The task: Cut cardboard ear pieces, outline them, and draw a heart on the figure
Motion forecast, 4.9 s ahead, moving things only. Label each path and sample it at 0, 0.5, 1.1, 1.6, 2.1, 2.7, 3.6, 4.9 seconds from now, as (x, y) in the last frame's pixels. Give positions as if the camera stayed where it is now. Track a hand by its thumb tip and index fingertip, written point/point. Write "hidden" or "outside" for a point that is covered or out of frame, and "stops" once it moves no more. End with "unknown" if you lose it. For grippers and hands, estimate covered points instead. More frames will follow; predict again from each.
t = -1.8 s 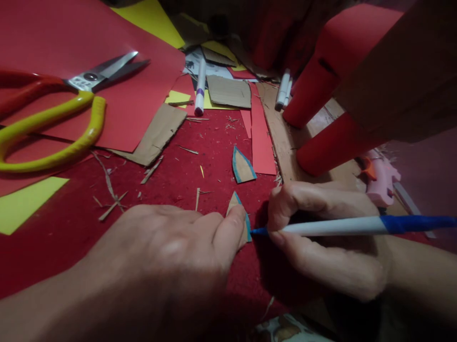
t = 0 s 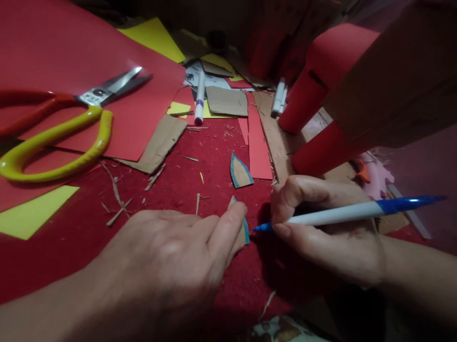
blue and white marker pen: (346, 214) (328, 219) (325, 224) (328, 223) (328, 232) (337, 223) (329, 217) (332, 227)
left hand: (227, 236)/(241, 214) (204, 254)/(242, 224) (221, 257)/(240, 229) (221, 252)/(240, 226) (215, 251)/(238, 231) (215, 252)/(238, 231) (221, 255)/(239, 226) (222, 251)/(239, 228)
right hand: (274, 224)/(288, 233) (269, 227)/(278, 238) (263, 230)/(275, 241) (265, 231)/(279, 244) (271, 245)/(283, 257) (270, 240)/(287, 254) (262, 222)/(275, 231) (266, 236)/(280, 249)

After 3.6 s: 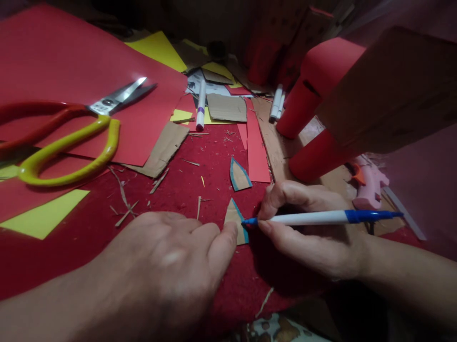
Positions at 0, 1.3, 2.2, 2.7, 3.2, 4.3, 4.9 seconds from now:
blue and white marker pen: (321, 219) (325, 227) (322, 213) (315, 200) (298, 191) (296, 202) (299, 202)
left hand: (221, 255)/(238, 228) (222, 251)/(238, 229) (218, 253)/(236, 231) (216, 260)/(241, 227) (206, 256)/(237, 228) (218, 251)/(239, 222) (218, 251)/(238, 225)
right hand: (259, 223)/(271, 232) (263, 237)/(276, 249) (259, 217)/(271, 225) (254, 214)/(274, 213) (245, 192)/(258, 198) (245, 204)/(253, 208) (246, 201)/(253, 206)

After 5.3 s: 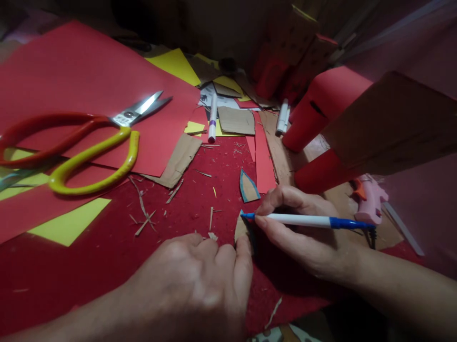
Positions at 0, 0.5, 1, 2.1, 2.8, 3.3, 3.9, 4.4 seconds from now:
left hand: (229, 262)/(248, 232) (249, 282)/(267, 237) (232, 259)/(247, 234) (230, 259)/(245, 236) (236, 276)/(257, 239) (229, 261)/(247, 232) (231, 264)/(246, 241) (223, 276)/(242, 245)
right hand: (258, 216)/(264, 225) (258, 215)/(264, 224) (256, 215)/(262, 223) (253, 227)/(261, 232) (256, 218)/(263, 224) (257, 216)/(266, 223) (255, 222)/(263, 229) (253, 224)/(261, 229)

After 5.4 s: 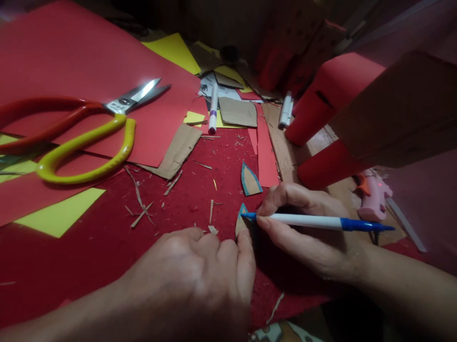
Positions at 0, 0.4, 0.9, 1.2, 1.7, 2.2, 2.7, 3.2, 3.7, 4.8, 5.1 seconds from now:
blue and white marker pen: (317, 222) (317, 219) (318, 228) (317, 228) (319, 226) (323, 221) (320, 226) (320, 228) (320, 229) (318, 233) (321, 228)
left hand: (222, 272)/(245, 239) (226, 267)/(246, 231) (231, 269)/(250, 239) (214, 274)/(235, 248) (219, 277)/(237, 245) (212, 274)/(237, 242) (220, 280)/(238, 244) (235, 260)/(244, 241) (230, 260)/(241, 238) (227, 260)/(241, 241) (235, 277)/(249, 247)
right hand: (258, 219)/(267, 227) (258, 216)/(267, 224) (255, 226)/(266, 234) (254, 228)/(264, 235) (253, 227)/(262, 233) (258, 221)/(269, 228) (258, 223)/(266, 231) (254, 230)/(266, 236) (256, 230)/(267, 239) (254, 234)/(262, 242) (255, 227)/(265, 233)

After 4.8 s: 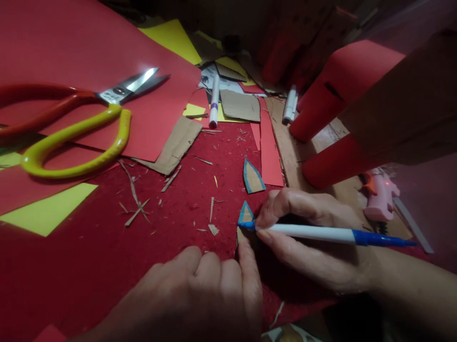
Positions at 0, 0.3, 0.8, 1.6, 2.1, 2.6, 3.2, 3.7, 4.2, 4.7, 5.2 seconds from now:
blue and white marker pen: (327, 234) (330, 229) (328, 234) (331, 228) (331, 229) (333, 230) (333, 237) (335, 235) (331, 235) (329, 239) (333, 242)
left hand: (228, 259)/(242, 240) (235, 277)/(250, 246) (230, 261)/(242, 242) (230, 260)/(240, 244) (242, 283)/(246, 257) (248, 287)/(248, 253) (239, 272)/(248, 253) (239, 271)/(245, 255) (240, 268)/(247, 253) (237, 271)/(243, 257) (245, 268)/(248, 255)
right hand: (257, 234)/(266, 243) (258, 226)/(269, 233) (257, 235)/(270, 245) (258, 229)/(269, 236) (259, 228)/(270, 236) (260, 228)/(269, 236) (258, 241)/(273, 249) (258, 237)/(276, 247) (258, 243)/(275, 253) (259, 241)/(270, 251) (259, 251)/(273, 259)

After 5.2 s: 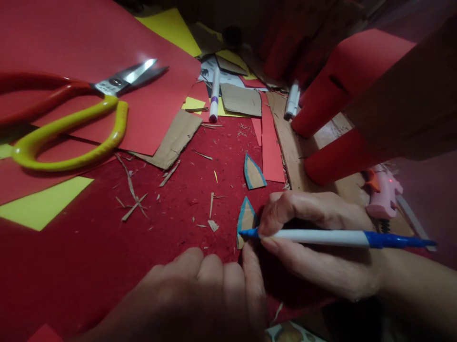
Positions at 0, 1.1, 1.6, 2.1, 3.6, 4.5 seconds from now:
blue and white marker pen: (337, 238) (338, 235) (337, 243) (358, 215) (335, 245) (343, 247)
left hand: (246, 265)/(248, 251) (242, 276)/(247, 254) (237, 273)/(242, 258) (234, 271)/(255, 236) (222, 210)/(225, 245) (219, 220)/(223, 247)
right hand: (260, 247)/(274, 256) (260, 241)/(276, 249) (258, 252)/(273, 258) (269, 221)/(292, 227) (259, 255)/(274, 263) (261, 259)/(282, 268)

